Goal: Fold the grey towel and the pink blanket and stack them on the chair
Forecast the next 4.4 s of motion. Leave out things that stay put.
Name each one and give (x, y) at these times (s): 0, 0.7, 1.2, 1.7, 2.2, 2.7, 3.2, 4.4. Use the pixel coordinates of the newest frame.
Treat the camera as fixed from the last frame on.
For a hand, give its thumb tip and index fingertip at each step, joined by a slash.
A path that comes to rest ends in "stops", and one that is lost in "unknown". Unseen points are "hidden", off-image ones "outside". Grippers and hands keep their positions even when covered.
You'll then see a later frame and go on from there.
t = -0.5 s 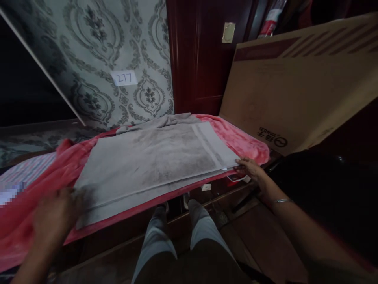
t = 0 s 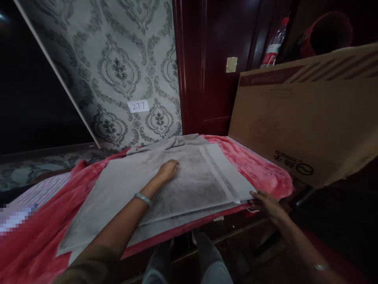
grey towel with striped border: (162, 183) (176, 180) (175, 177) (174, 177) (173, 176) (176, 174) (169, 180) (175, 181)
left hand: (176, 167)/(179, 165) (187, 147)/(186, 147) (188, 148)/(186, 146) (187, 147)/(185, 148) (210, 145)/(206, 145) (209, 144)/(207, 145) (180, 150)/(178, 149) (153, 205)/(159, 189)
right hand: (247, 193)/(251, 193) (250, 190)/(253, 191) (251, 188)/(254, 191) (248, 185)/(253, 190) (247, 182)/(250, 189) (246, 180)/(252, 188) (248, 186)/(253, 190) (196, 197)/(190, 186)

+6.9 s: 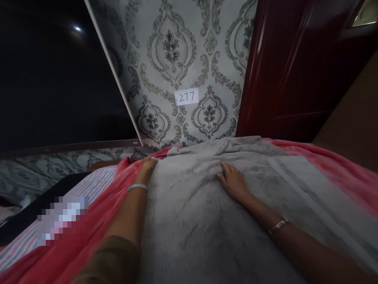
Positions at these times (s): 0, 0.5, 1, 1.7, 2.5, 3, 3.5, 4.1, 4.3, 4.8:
grey towel with striped border: (227, 209) (229, 208) (221, 201) (220, 198) (214, 192) (211, 194) (216, 198) (221, 199) stops
right hand: (218, 174)/(219, 164) (216, 176)/(218, 166) (243, 152)/(240, 153) (243, 155)/(245, 157) (276, 152)/(279, 155) (290, 150)/(295, 154) (290, 154)/(294, 157) (211, 178)/(205, 161) (209, 180)/(204, 167) (271, 165)/(270, 158)

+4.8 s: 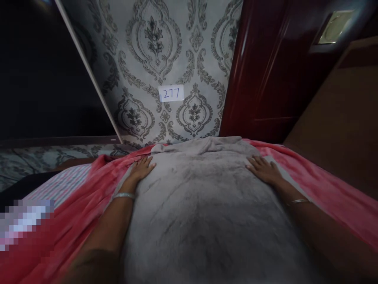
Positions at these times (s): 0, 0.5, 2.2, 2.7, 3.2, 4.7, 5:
grey towel with striped border: (204, 197) (216, 211) (225, 235) (216, 222) (241, 221) (248, 210) (250, 209)
left hand: (154, 163)/(151, 156) (144, 242)/(149, 214) (76, 269)/(93, 250) unknown
right hand: (247, 165)/(247, 158) (247, 226)/(236, 203) outside/(123, 239) (111, 259)/(100, 249) (146, 251)/(152, 212) (258, 258)/(240, 238) (269, 257)/(248, 238)

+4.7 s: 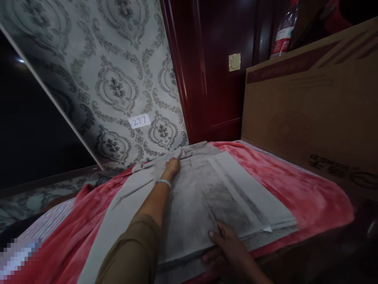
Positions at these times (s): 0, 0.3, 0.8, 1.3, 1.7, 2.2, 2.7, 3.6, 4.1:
grey towel with striped border: (210, 201) (213, 200) (212, 200) (213, 203) (208, 195) (202, 193) (202, 196) (188, 199) (188, 202)
left hand: (180, 163)/(181, 162) (183, 162)/(182, 162) (191, 160)/(191, 159) (191, 159)/(191, 161) (191, 159)/(191, 155) (204, 223)/(202, 203) (208, 231)/(205, 208) (173, 194)/(172, 185) (173, 189)/(173, 173)
right hand: (204, 230)/(202, 224) (213, 228)/(211, 223) (215, 224)/(208, 227) unknown

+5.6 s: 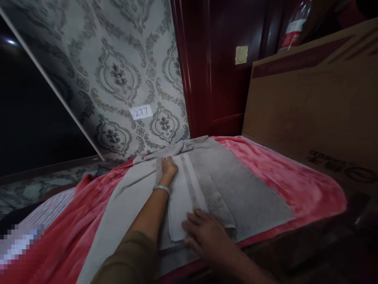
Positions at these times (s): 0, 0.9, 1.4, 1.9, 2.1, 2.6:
grey towel with striped border: (192, 193) (183, 192) (182, 195) (187, 193) stops
right hand: (188, 231)/(182, 217) (193, 220)/(188, 202) (210, 229)/(200, 216) (240, 217)/(218, 203) (241, 221)/(216, 206) (229, 219)/(213, 209)

